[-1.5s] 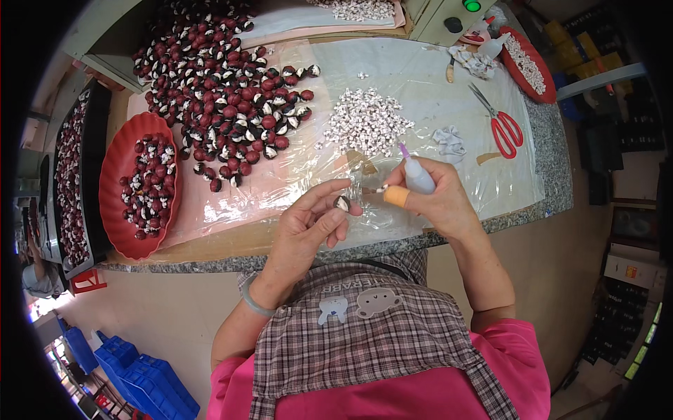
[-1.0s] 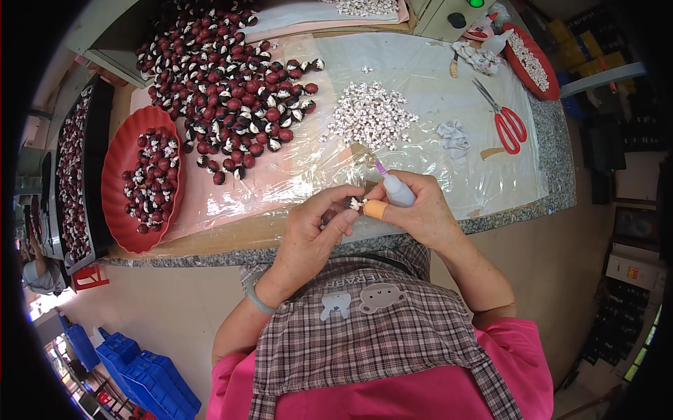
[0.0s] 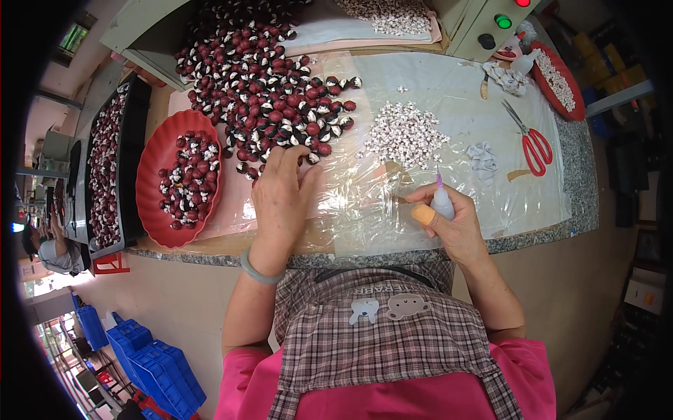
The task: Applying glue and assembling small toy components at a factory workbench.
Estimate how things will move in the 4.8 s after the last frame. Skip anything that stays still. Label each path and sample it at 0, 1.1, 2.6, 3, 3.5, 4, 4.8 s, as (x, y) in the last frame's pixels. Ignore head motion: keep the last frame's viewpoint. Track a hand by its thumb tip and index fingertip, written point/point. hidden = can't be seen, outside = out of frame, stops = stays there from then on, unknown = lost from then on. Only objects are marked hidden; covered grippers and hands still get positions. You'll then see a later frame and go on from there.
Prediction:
translucent glue bottle with purple nozzle: (442, 202) (454, 204) (474, 185) (464, 165) (451, 164) (436, 211) (425, 232)
red, black and white toy body: (312, 159) (374, 220) (375, 221) (375, 221) (376, 219) (379, 220) (382, 223)
small white toy part: hidden hidden hidden hidden hidden (398, 216) (385, 222)
left hand: (313, 169)/(305, 154) (365, 221)/(374, 201) (368, 223)/(380, 204) (368, 221)/(383, 205) (369, 220)/(385, 205) (376, 226)/(386, 207) (380, 231)/(385, 213)
right hand: (413, 208)/(411, 198) (453, 206)/(456, 172) (467, 197)/(476, 172) (449, 166)/(455, 156) (444, 167)/(447, 156) (404, 219)/(404, 210) (391, 231)/(399, 225)

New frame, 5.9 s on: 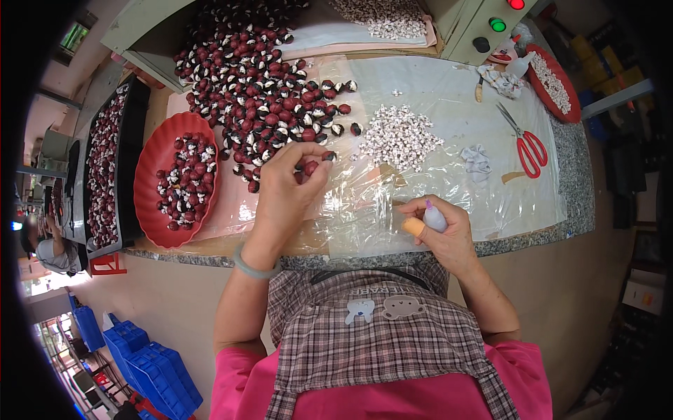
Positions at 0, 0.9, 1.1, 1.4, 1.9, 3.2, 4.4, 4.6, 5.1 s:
translucent glue bottle with purple nozzle: (434, 218) (408, 214) (407, 211) (434, 204) (446, 210) (459, 202) (434, 183) (428, 202) (415, 215)
red, black and white toy body: (328, 156) (369, 207) (364, 211) (358, 211) (366, 215) (365, 218) (360, 214) (366, 216) (373, 220)
small white toy part: hidden hidden hidden hidden hidden hidden hidden (392, 208) (377, 220)
left hand: (322, 163)/(322, 151) (365, 213)/(373, 201) (363, 215)/(369, 202) (360, 217)/(369, 199) (366, 223)/(377, 200) (362, 227)/(376, 206) (356, 219)/(368, 202) (363, 222)/(372, 206) (371, 229)/(376, 210)
right hand: (407, 223)/(402, 210) (379, 216)/(381, 197) (394, 223)/(399, 189) (430, 208)/(428, 188) (446, 215)/(451, 173) (453, 210)/(462, 178) (415, 187)/(419, 180) (399, 211)/(399, 203) (388, 223)/(388, 218)

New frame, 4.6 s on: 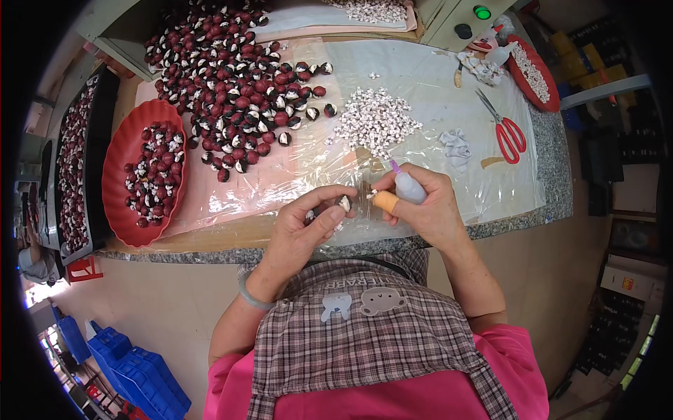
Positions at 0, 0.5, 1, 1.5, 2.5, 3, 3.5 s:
translucent glue bottle with purple nozzle: (409, 187) (395, 201) (396, 204) (411, 194) (396, 195) (409, 193) (403, 206)
red, black and white toy body: (344, 203) (351, 207) (352, 207) (179, 174) hidden hidden hidden
red, black and white toy body: hidden hidden hidden hidden (272, 197) (323, 212) (328, 213)
small white toy part: (371, 194) (356, 207) (355, 206) (183, 172) hidden hidden hidden
left hand: (341, 209)/(350, 192) (350, 217)/(354, 196) (352, 218)/(354, 198) (186, 184)/(181, 166) (268, 205)/(274, 183) (321, 220)/(326, 198) (327, 220)/(332, 197)
right hand: (379, 197)/(378, 189) (367, 210)/(367, 204) (363, 209)/(363, 206) (378, 204)/(373, 183) (391, 200)/(391, 180) (397, 206)/(407, 163) (390, 215)/(402, 174)

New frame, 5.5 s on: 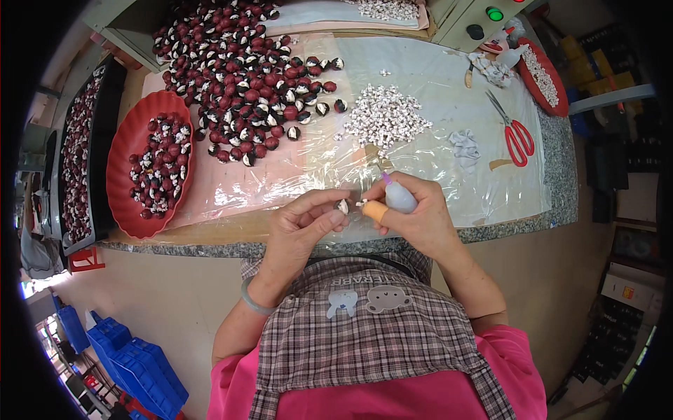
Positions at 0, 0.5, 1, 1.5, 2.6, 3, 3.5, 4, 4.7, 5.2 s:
translucent glue bottle with purple nozzle: (400, 195) (386, 205) (406, 191) (412, 200) (430, 192) (422, 197) (420, 202) (437, 164) (402, 159) (408, 187)
red, black and white toy body: (342, 207) (348, 214) (287, 168) hidden hidden (323, 200) (325, 201) hidden hidden hidden
red, black and white toy body: hidden hidden hidden hidden (343, 199) (344, 201) (346, 201) (333, 199) (324, 200) (350, 203)
small white toy part: (361, 203) (351, 214) (289, 171) hidden hidden hidden hidden hidden hidden hidden
left hand: (339, 216)/(344, 195) (343, 221)/(349, 200) (293, 180)/(298, 154) (298, 143)/(300, 131) (335, 204)/(344, 182) (338, 205)/(347, 184) (340, 207)/(348, 185) (325, 203)/(336, 184) (319, 204)/(330, 185) (351, 209)/(360, 190)
right hand: (368, 208)/(368, 199) (363, 217)/(360, 211) (374, 203)/(368, 182) (382, 209)/(384, 190) (430, 197)/(434, 157) (416, 205)/(423, 166) (408, 211)/(421, 173) (432, 173)/(430, 144) (398, 164)/(395, 149) (381, 198)/(379, 193)

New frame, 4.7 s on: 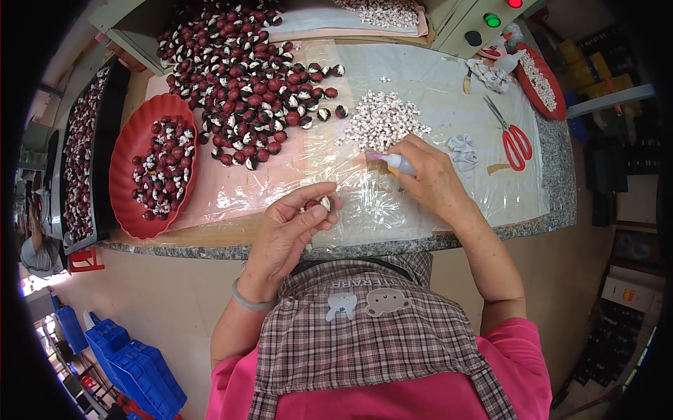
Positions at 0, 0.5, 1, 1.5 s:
translucent glue bottle with purple nozzle: (401, 164) (407, 191) (398, 211) (413, 196)
red, black and white toy body: (325, 204) (350, 207) (356, 212) (341, 194)
small white toy part: hidden (371, 202) (359, 211) (338, 197)
left hand: (320, 207)/(331, 189) (351, 212)/(360, 194) (355, 223)/(360, 203) (322, 184)/(343, 180)
right hand: (397, 169)/(394, 154) (380, 202)/(379, 197) (368, 212)/(372, 210) (382, 202)/(378, 185)

